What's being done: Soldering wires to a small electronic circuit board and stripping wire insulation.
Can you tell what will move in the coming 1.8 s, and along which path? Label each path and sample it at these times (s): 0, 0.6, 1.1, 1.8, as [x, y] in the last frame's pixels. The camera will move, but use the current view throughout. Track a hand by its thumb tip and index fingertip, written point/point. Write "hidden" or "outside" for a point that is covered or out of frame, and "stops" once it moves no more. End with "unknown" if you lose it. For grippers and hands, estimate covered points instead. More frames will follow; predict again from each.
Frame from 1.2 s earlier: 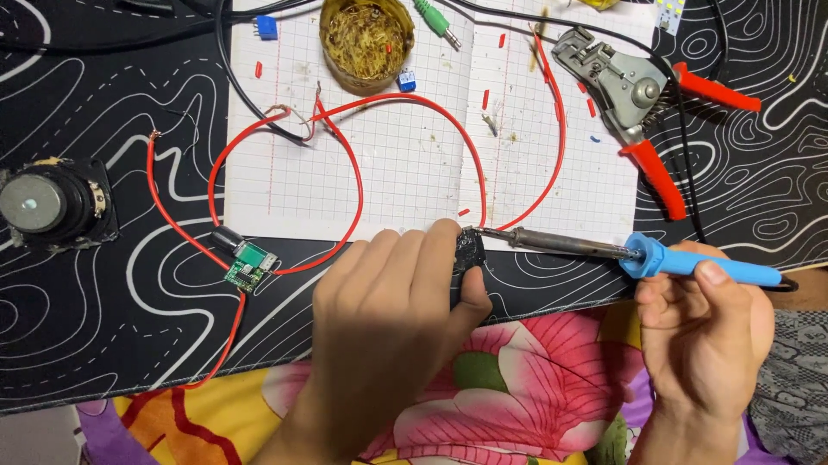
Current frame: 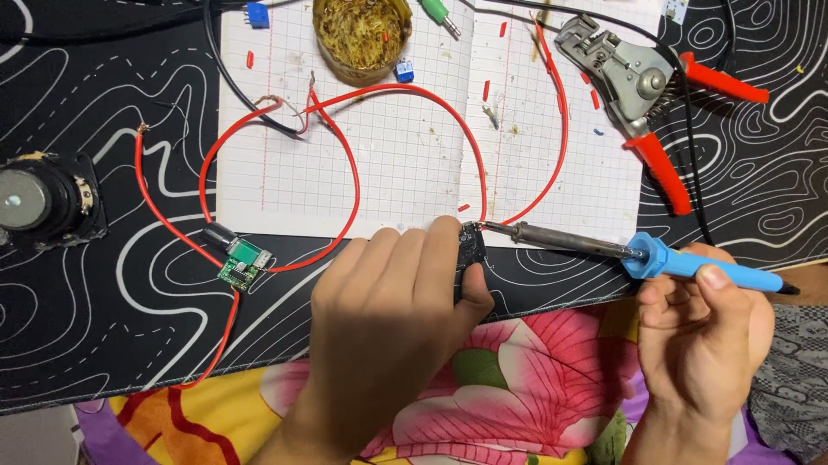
blue-handled soldering iron: [639, 256] [637, 257] [657, 253] [711, 256]
left hand: [465, 257]/[450, 218] [463, 256]/[448, 219] [465, 254]/[448, 216] [370, 270]/[366, 241]
right hand: [716, 271]/[694, 254] [710, 274]/[689, 252] [732, 275]/[702, 249] [797, 296]/[775, 268]

